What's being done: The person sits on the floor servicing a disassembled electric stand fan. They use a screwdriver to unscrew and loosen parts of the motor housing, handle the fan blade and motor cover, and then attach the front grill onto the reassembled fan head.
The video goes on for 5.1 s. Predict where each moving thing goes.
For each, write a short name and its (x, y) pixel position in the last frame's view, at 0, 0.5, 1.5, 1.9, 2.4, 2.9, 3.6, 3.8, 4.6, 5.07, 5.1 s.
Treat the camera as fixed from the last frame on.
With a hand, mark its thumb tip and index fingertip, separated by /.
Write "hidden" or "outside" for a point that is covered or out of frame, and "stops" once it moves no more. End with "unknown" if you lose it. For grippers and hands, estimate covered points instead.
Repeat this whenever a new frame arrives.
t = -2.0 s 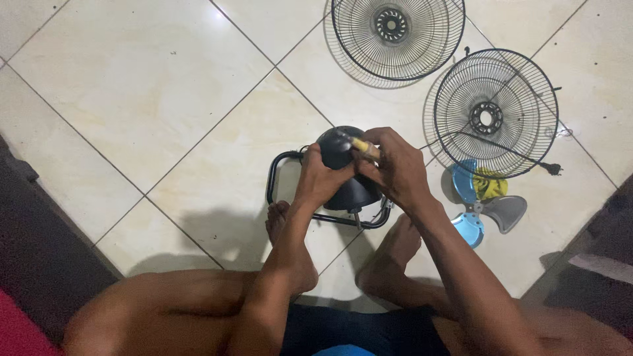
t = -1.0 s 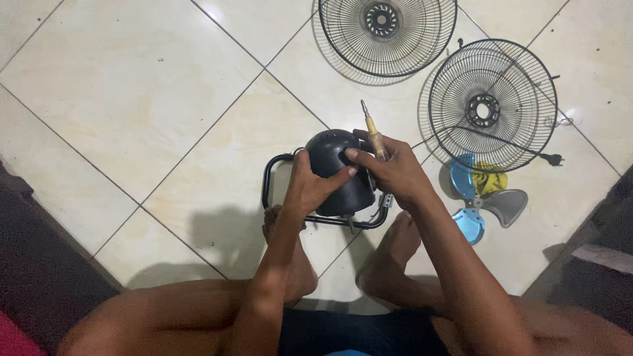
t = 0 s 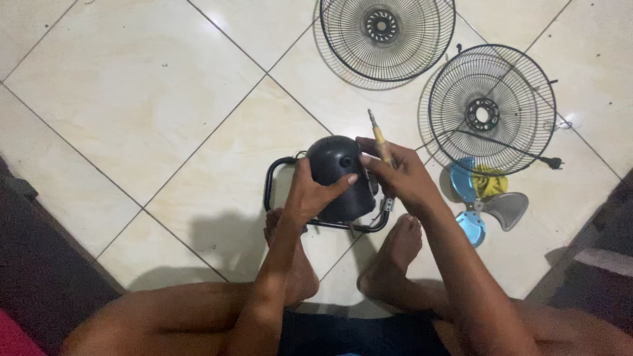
black fan motor housing on stand: (340, 178) (337, 191) (338, 191) (342, 194) (344, 197) (348, 195) (352, 191) (354, 189) stops
yellow screwdriver with clear handle: (382, 144) (373, 170) (392, 184) (423, 203) (404, 204) (390, 203) (375, 179) (372, 177) (374, 173) (379, 175) (380, 175)
left hand: (353, 178)/(320, 160) (348, 204)/(326, 183) (353, 195)/(340, 174) (354, 195)/(348, 180) (353, 196)/(347, 183) (363, 198)/(356, 190) (364, 191)/(352, 202) (366, 188)/(351, 203) (371, 187)/(355, 201) (370, 189)/(367, 190) (370, 190)/(371, 187)
right hand: (364, 161)/(361, 148) (345, 188)/(358, 176) (366, 202)/(381, 178) (448, 247)/(445, 209) (425, 271)/(379, 258) (410, 262)/(403, 209) (391, 226)/(387, 197) (391, 226)/(385, 194) (400, 207)/(387, 179) (389, 193)/(411, 183) (391, 193)/(416, 184)

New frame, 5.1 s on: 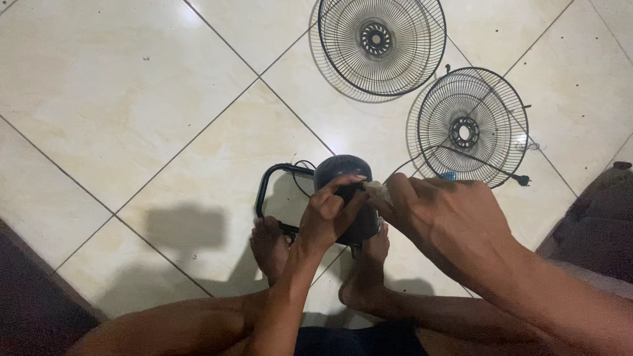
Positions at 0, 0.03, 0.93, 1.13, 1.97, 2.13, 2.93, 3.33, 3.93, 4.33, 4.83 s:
black fan motor housing on stand: (346, 198) (346, 198) (347, 196) (347, 196) (346, 196) (346, 195) (348, 195) (350, 194) (341, 182) (338, 182) (340, 176)
left hand: (360, 200)/(357, 201) (359, 201)/(362, 199) (362, 194)/(359, 197) (353, 196)/(364, 185) (364, 193)/(345, 203) (362, 194)/(345, 205) (365, 200)/(366, 183) (365, 194)/(372, 183) (358, 191)/(363, 174) (348, 178)/(358, 165) (343, 173)/(359, 161)
right hand: (386, 210)/(407, 200) (387, 209)/(411, 201) (403, 203)/(394, 182) (386, 205)/(413, 190) (398, 210)/(406, 191) (394, 208)/(408, 190) (404, 200)/(410, 193) (391, 199)/(392, 202) (362, 204)/(357, 203) (359, 194)/(354, 177) (358, 181)/(361, 179)

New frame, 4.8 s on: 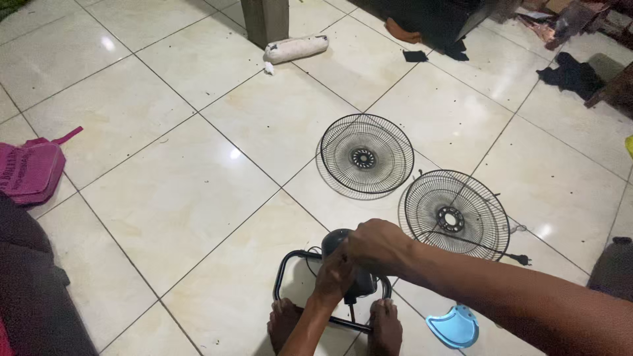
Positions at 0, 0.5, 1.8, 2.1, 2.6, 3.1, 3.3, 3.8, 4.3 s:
yellow screwdriver with clear handle: hidden hidden (374, 238) (366, 231) (362, 225) (386, 220) (364, 231) (363, 234) (373, 221)
left hand: (352, 260)/(362, 246) (354, 257)/(363, 242) (360, 263)/(334, 252) (355, 260)/(326, 253) (352, 255)/(323, 251) (353, 256)/(327, 246) (352, 257)/(325, 246) (358, 251)/(331, 244) (360, 245)/(331, 244)
right hand: (361, 260)/(363, 259) (363, 255)/(346, 253) (364, 241)/(364, 250) (353, 244)/(359, 253) (348, 238)/(353, 247) (363, 231)/(364, 229) (350, 248)/(360, 237) (355, 244)/(364, 236) (358, 229)/(359, 230)

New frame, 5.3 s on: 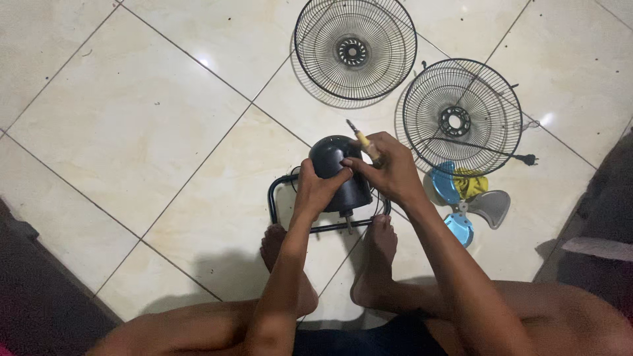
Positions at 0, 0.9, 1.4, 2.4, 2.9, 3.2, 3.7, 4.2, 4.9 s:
black fan motor housing on stand: (340, 173) (338, 176) (339, 178) (328, 205) (329, 208) (333, 206) (340, 199) (344, 189) (346, 177)
yellow screwdriver with clear handle: (367, 145) (368, 145) (370, 144) (394, 203) (371, 188) (364, 186) (355, 175) (354, 169) hidden
left hand: (352, 171)/(319, 161) (350, 173)/(318, 166) (352, 176)/(321, 168) (340, 208)/(308, 200) (341, 209)/(306, 204) (345, 209)/(311, 205) (357, 206)/(328, 197) (361, 193)/(346, 183) (362, 173)/(340, 162)
right hand: (349, 164)/(354, 144) (350, 157)/(357, 152) (348, 158)/(350, 160) (405, 249)/(410, 211) (374, 254)/(382, 201) (374, 248)/(376, 201) (369, 255)/(368, 202) (381, 201)/(366, 177) (378, 172)/(374, 160)

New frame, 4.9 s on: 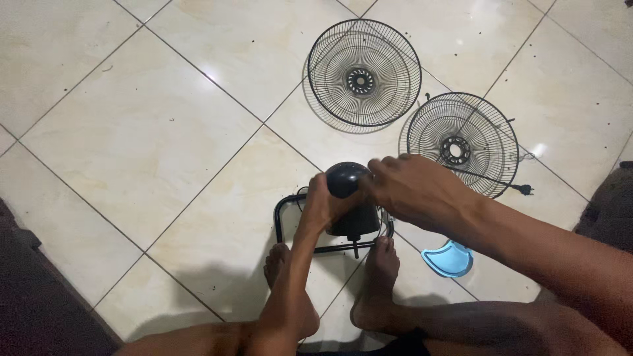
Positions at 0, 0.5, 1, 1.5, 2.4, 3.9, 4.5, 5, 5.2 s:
black fan motor housing on stand: (351, 199) (353, 197) (356, 197) (357, 198) (356, 198) (353, 191) stops
left hand: (367, 195)/(345, 183) (374, 189)/(359, 179) (375, 187)/(364, 178) (369, 199)/(382, 188) (369, 193)/(374, 190) (372, 181)/(368, 178) (367, 181)/(364, 178) stops
right hand: (385, 196)/(381, 184) (382, 187)/(397, 180) (387, 178)/(397, 180) (393, 186)/(406, 173) (390, 187)/(405, 181) (387, 180)/(405, 175) (381, 181)/(376, 168) (359, 184)/(386, 168) (378, 185)/(376, 178)

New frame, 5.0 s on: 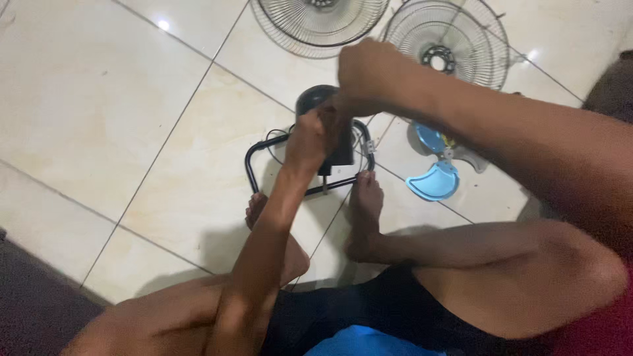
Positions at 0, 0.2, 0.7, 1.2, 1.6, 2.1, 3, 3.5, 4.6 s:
black fan motor housing on stand: (324, 126) (324, 127) (323, 124) (320, 124) (316, 122) (313, 126) (294, 131) (283, 118) (271, 75)
yellow screwdriver with clear handle: hidden hidden hidden (368, 27) (378, 93) (353, 105) (313, 89) (319, 94) (317, 147)
left hand: (340, 119)/(339, 112) (337, 117)/(336, 113) (336, 122)/(337, 116) (331, 113)/(308, 95) (309, 91)/(284, 99) (319, 115)/(300, 114) (280, 118)/(271, 121) (270, 93)/(280, 97) (252, 34)/(277, 51)
right hand: (330, 118)/(359, 95) (350, 116)/(348, 108) (333, 119)/(349, 92) (372, 46)/(374, 44) (362, 103)/(359, 106) (348, 108)/(335, 100) (308, 96)/(298, 103) (314, 95)/(301, 100) (314, 152)/(322, 155)

